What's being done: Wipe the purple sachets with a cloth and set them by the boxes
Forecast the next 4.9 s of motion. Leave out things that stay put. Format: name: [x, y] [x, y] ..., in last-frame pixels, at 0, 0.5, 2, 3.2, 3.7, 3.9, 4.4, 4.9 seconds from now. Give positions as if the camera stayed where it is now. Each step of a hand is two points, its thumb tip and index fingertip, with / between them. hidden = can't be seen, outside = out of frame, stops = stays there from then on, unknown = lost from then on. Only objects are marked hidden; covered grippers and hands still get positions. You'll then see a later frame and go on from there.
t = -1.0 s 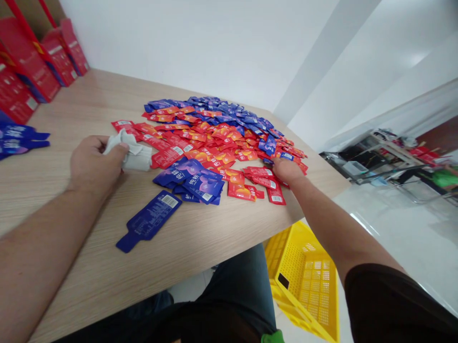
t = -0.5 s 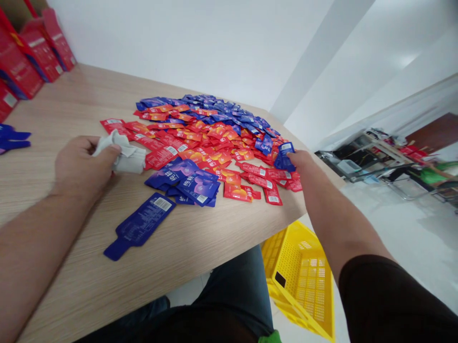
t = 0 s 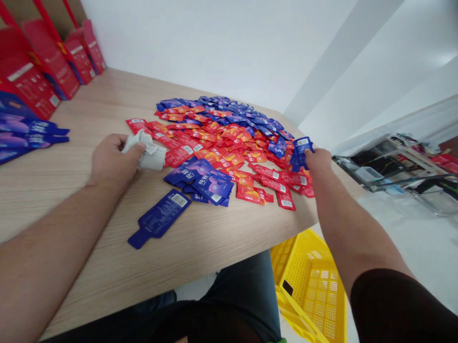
white cloth: [147, 152] [150, 151] [149, 153] [156, 149] [174, 166] [186, 186] [179, 182] [187, 188]
small bunch of purple sachets: [301, 154] [223, 154] [190, 175] stops
purple sachet: [278, 148] [278, 148] [281, 140] [211, 167] [220, 162] stops
left hand: [143, 149]/[137, 144] [144, 147]/[139, 145] [145, 150]/[140, 147] [149, 146]/[143, 143] [170, 157]/[166, 154] [192, 181]/[186, 169] [178, 167]/[166, 164] [189, 171]/[178, 172]
right hand: [305, 150]/[305, 155] [226, 143]/[235, 148] [287, 145]/[286, 145] [217, 168]/[213, 167] [193, 183]/[203, 160] [185, 190]/[201, 151] [190, 182]/[179, 169] [181, 185]/[179, 175]

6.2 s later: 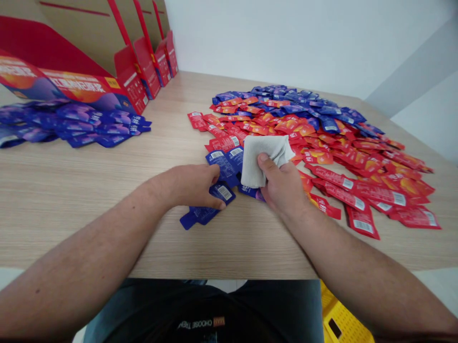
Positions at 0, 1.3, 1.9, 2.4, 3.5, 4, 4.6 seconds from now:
white cloth: [263, 159] [251, 170] [252, 167] [234, 188] [231, 199] [234, 193] [242, 182]
purple sachet: [208, 207] [222, 156] [226, 186] [229, 202] [222, 189] [219, 177] [218, 172]
left hand: [224, 209]/[216, 188] [220, 147]/[216, 148] [236, 161]/[230, 167] [233, 164]/[229, 166] [233, 163]/[229, 167] [226, 153]/[223, 157] [216, 147]/[215, 148]
right hand: [257, 152]/[254, 139] [245, 164]/[243, 155] [247, 172]/[247, 156] [233, 189]/[226, 182] [234, 190]/[224, 182] [230, 197]/[222, 188] [234, 192]/[225, 183]

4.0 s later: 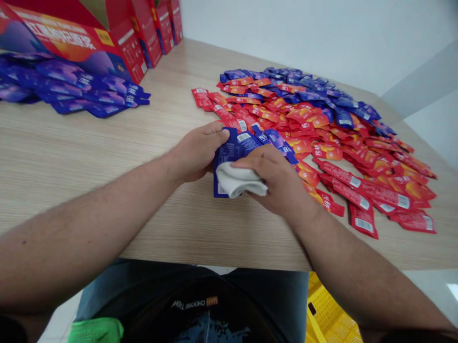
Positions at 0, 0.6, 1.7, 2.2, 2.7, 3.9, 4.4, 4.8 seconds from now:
white cloth: [240, 180] [250, 169] [240, 185] [227, 201] [238, 177] [258, 158] [228, 203] [242, 182]
purple sachet: [226, 160] [226, 155] [225, 150] [228, 158] [227, 156] [236, 178] [228, 159] [226, 150]
left hand: [233, 136]/[230, 139] [223, 128]/[222, 129] [219, 116]/[215, 124] [227, 130]/[218, 140] [229, 132]/[221, 139] [243, 146]/[230, 152] [228, 131]/[220, 137] [222, 126]/[219, 128]
right hand: [235, 184]/[227, 173] [239, 179]/[231, 168] [243, 181]/[238, 168] [229, 191]/[222, 181] [239, 175]/[232, 165] [248, 166]/[244, 153] [229, 194]/[222, 185] [239, 181]/[233, 170]

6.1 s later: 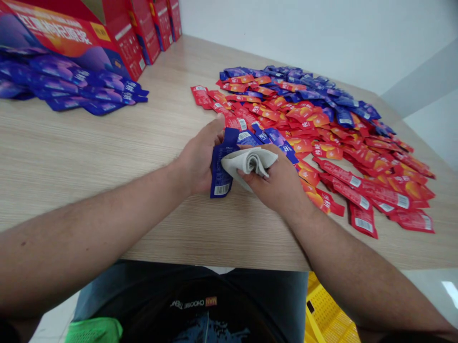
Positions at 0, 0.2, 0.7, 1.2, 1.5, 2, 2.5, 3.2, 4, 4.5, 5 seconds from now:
white cloth: [248, 164] [252, 161] [287, 138] [251, 160] [253, 159] [253, 159] [233, 191] [233, 188] [227, 205] [228, 196] [247, 162]
purple sachet: [222, 169] [222, 168] [231, 169] [229, 180] [227, 187] [228, 184] [225, 181] [227, 163] [226, 165] [227, 174] [229, 183]
left hand: [230, 121]/[244, 136] [230, 129]/[244, 136] [240, 151]/[238, 148] unknown
right hand: [239, 168]/[240, 157] [241, 165]/[241, 154] [270, 141]/[272, 132] [247, 165]/[245, 157] [249, 166]/[244, 156] [251, 166]/[245, 156] [238, 178]/[232, 172] [231, 192]/[223, 185] [232, 193]/[224, 188] [234, 184]/[226, 175] [240, 172]/[236, 162]

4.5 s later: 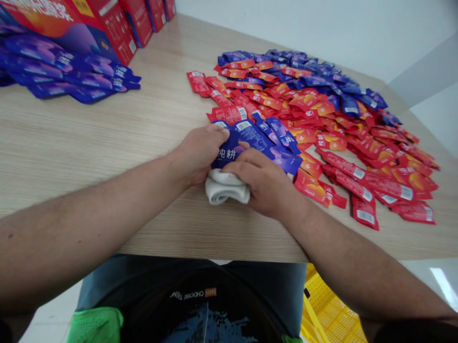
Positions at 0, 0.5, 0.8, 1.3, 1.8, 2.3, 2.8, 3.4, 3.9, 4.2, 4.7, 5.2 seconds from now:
white cloth: [227, 188] [247, 152] [242, 157] [247, 152] [233, 177] [223, 196] [232, 175] [229, 181] [230, 182] [230, 181] [232, 173] [233, 171]
purple sachet: [226, 165] [228, 175] [228, 179] [228, 176] [225, 159] [224, 156] [224, 153] [223, 152] [222, 152] [222, 152] [221, 183] [223, 187]
right hand: [233, 175]/[224, 166] [239, 163]/[235, 152] [239, 164]/[235, 153] [237, 165]/[232, 155] [232, 177]/[224, 169] [225, 189]/[218, 181] [226, 184]/[220, 177] [226, 187]/[219, 179] [229, 184]/[221, 177] [228, 183]/[221, 177] [236, 166]/[230, 157] [238, 165]/[233, 155]

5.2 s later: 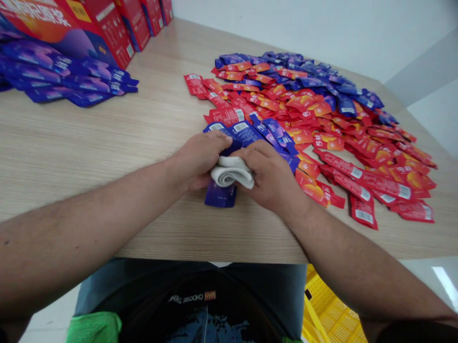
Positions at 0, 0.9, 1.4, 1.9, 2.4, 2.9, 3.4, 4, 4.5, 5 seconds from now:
white cloth: [231, 172] [221, 203] [221, 205] [223, 195] [236, 168] [240, 160] [224, 206] [261, 149] [254, 154] [286, 127]
purple sachet: [221, 189] [223, 160] [221, 160] [221, 158] [222, 185] [223, 182] [222, 160] [205, 155] [124, 102] outside
left hand: [233, 143]/[231, 142] [231, 134]/[232, 132] [229, 129]/[231, 129] [228, 129]/[232, 130] [234, 140]/[232, 142] [234, 140]/[231, 142] [231, 132]/[232, 132] [217, 112]/[215, 120] unknown
right hand: [236, 167]/[231, 157] [223, 194]/[215, 188] [224, 192]/[216, 186] [224, 187]/[219, 179] [236, 169]/[230, 160] [234, 168]/[230, 160] [225, 196]/[216, 193] [255, 152]/[251, 141] [251, 156]/[247, 144] [271, 129]/[275, 124]

